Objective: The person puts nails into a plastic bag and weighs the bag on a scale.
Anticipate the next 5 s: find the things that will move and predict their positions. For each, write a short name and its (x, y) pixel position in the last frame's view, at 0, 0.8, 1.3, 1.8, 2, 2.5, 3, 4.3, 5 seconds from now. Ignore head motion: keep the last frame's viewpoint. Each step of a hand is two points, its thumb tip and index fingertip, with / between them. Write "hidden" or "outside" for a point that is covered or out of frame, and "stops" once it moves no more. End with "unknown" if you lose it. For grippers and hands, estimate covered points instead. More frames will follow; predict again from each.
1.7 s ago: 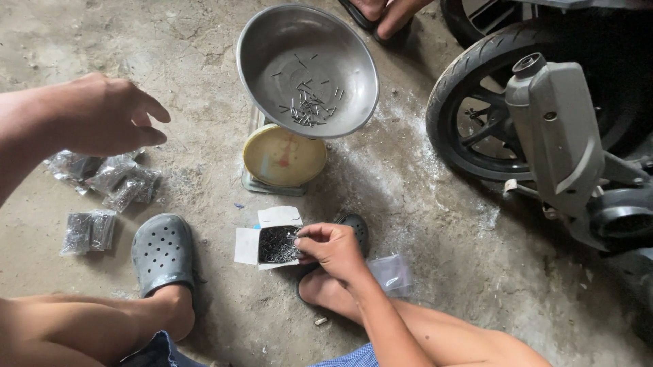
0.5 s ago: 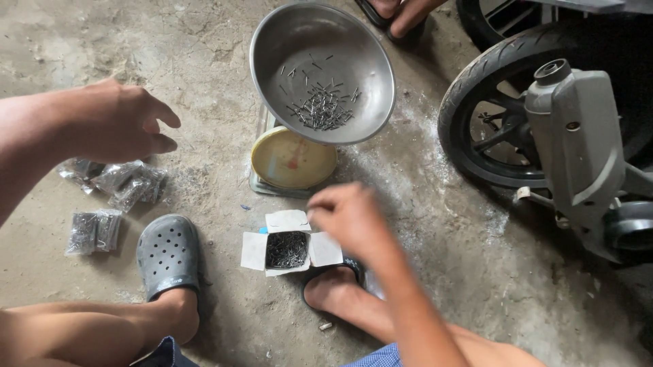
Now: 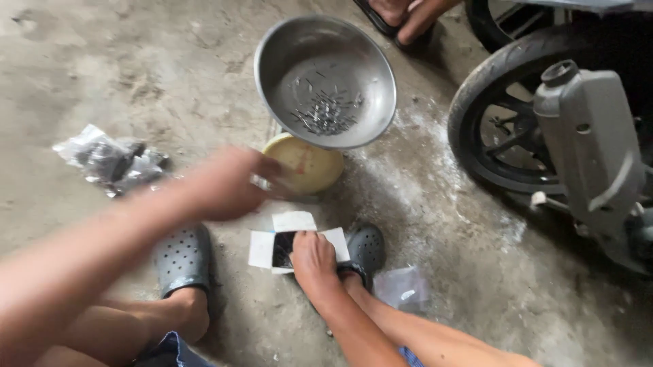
small cardboard box of nails: (291, 250) (291, 250) (291, 250) (291, 250) (297, 246) (309, 246) (321, 247) (319, 248) (304, 244)
left hand: (266, 198)/(283, 174) outside/(200, 360) outside/(173, 307) (288, 257)/(285, 239) (277, 252)/(276, 236) (295, 252)/(296, 237) (332, 264)/(331, 259) (315, 255)/(313, 249) (285, 244)/(286, 237)
right hand: (294, 252)/(302, 242) (303, 244)/(299, 239) (305, 244)/(299, 243) (316, 245)/(302, 247) (299, 248)/(298, 251) (318, 251)/(316, 252) (344, 264)/(343, 270) (330, 267)/(335, 264) (311, 259)/(308, 250)

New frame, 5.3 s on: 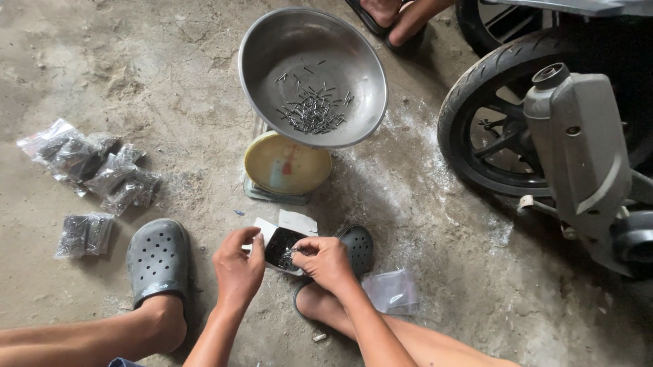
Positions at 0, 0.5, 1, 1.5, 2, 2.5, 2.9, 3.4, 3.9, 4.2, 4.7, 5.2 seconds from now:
pinch of steel nails: (293, 254) (293, 248) (278, 252) (317, 87) (293, 70) (313, 72) hidden hidden hidden hidden hidden hidden
pinch of steel nails: hidden hidden hidden hidden hidden hidden hidden hidden (296, 248) (282, 249) (265, 239) (325, 61)
left hand: (257, 237)/(260, 233) (276, 221)/(294, 226) (277, 231)/(284, 236) (336, 69)/(326, 101) (312, 61)/(296, 71) (328, 58)/(318, 64) (300, 105)/(301, 99) (273, 233)/(277, 229) (273, 223)/(279, 226) (277, 219)/(295, 227) (254, 206)/(265, 224) (336, 29)/(349, 57)
right hand: (295, 256)/(293, 251) (296, 248)/(295, 242) (281, 262)/(276, 240) (283, 259)/(281, 247) (290, 257)/(286, 246) (292, 256)/(290, 259) (278, 260)/(283, 251) (289, 258)/(291, 256) (295, 250)/(292, 243) (287, 252)/(280, 242) (303, 236)/(303, 224) (285, 255)/(282, 245)

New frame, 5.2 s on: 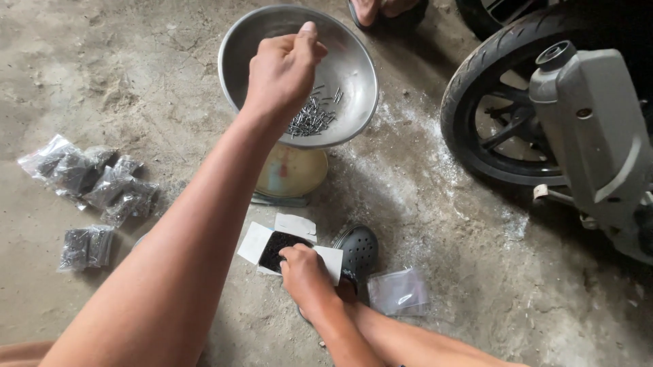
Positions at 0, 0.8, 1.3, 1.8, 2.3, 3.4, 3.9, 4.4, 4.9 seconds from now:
pinch of steel nails: hidden hidden (293, 259) (306, 243) (315, 108) hidden hidden hidden hidden
left hand: (309, 26)/(329, 54) (250, 218)/(260, 219) (262, 230)/(271, 231) (256, 228)/(263, 224) (248, 230)/(256, 224) (264, 239)/(265, 232) (266, 250)/(270, 242) stops
right hand: (284, 262)/(281, 252) (289, 267)/(295, 269) (291, 260)/(286, 254) (307, 241)/(309, 234) (311, 108)/(318, 99) (326, 184)/(333, 171) (298, 268)/(303, 266) (311, 263)/(304, 267) (298, 257)/(297, 254)

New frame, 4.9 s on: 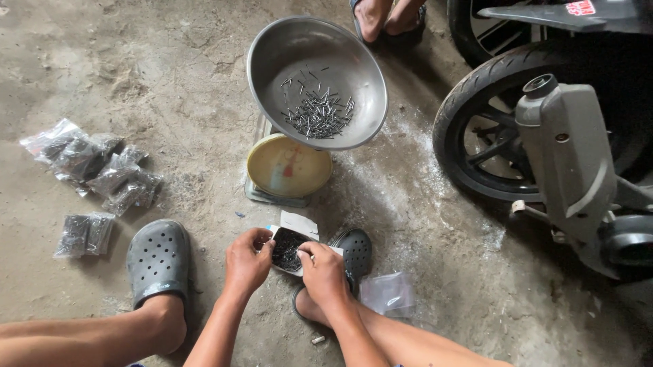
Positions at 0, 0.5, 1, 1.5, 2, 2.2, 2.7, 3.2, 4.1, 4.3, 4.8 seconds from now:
pinch of steel nails: (303, 252) (370, 159) (364, 62) (375, 43) (385, 42) hidden hidden hidden hidden hidden hidden
left hand: (270, 242)/(272, 239) (273, 244)/(272, 236) (271, 242)/(273, 238) (271, 241)/(273, 238) (271, 241)/(273, 239) (270, 242)/(272, 238) (277, 234)/(278, 223) (316, 238)/(321, 248) (291, 170)/(290, 166) (299, 199)/(298, 196) (311, 208)/(313, 203)
right hand: (301, 252)/(299, 249) (367, 157)/(363, 156) (368, 57)/(368, 53) (380, 33)/(380, 32) (379, 43)/(390, 27) (432, 104)/(439, 75) (438, 238)/(438, 219) (321, 239)/(318, 208) (413, 307)/(416, 306) (401, 302)/(410, 298) (400, 300)/(405, 302)

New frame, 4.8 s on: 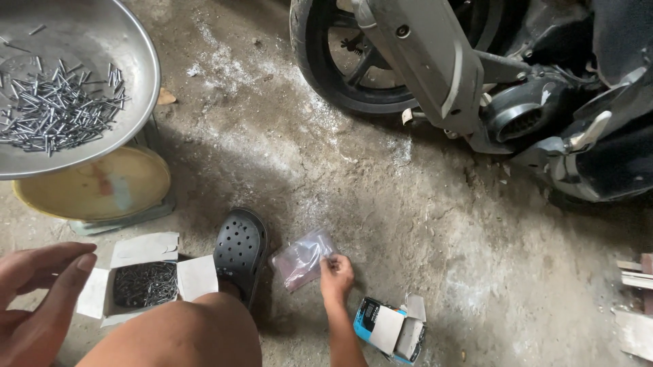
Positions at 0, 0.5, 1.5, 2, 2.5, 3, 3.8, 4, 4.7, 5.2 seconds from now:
clear plastic zip bag: (309, 257) (352, 229) outside outside hidden hidden outside outside outside outside
clear plastic zip bag: hidden (356, 227) (64, 79) (355, 228) (336, 255) (309, 248) hidden hidden hidden hidden
left hand: (89, 260)/(95, 248) (101, 260)/(107, 245) outside outside unknown
right hand: (324, 258)/(330, 258) (368, 232)/(371, 224) (22, 112)/(34, 87) (359, 226)/(357, 217) (349, 263)/(348, 258) (329, 248)/(340, 245) outside outside outside outside

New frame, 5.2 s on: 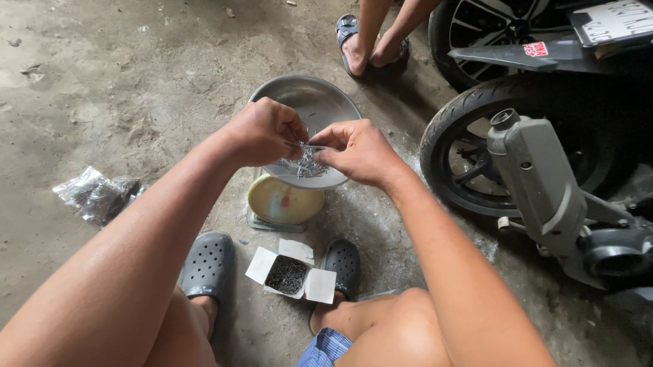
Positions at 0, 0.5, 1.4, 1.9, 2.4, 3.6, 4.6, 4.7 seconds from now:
clear plastic zip bag: (304, 159) (305, 153) (318, 122) (319, 124) (317, 109) (325, 131) (293, 105) (292, 111)
left hand: (298, 157)/(306, 142) (301, 161)/(309, 145) (307, 119)/(310, 122) (306, 124)/(312, 120) (300, 118)/(295, 117) (301, 124)/(299, 139) (275, 112)/(281, 118) (275, 107)/(282, 117)
right hand: (317, 157)/(306, 142) (312, 162)/(307, 149) (321, 121)/(311, 116) (322, 124)/(317, 124) (325, 112)/(325, 72) (321, 156)/(311, 149) (307, 170)/(301, 140) (308, 172)/(301, 146)

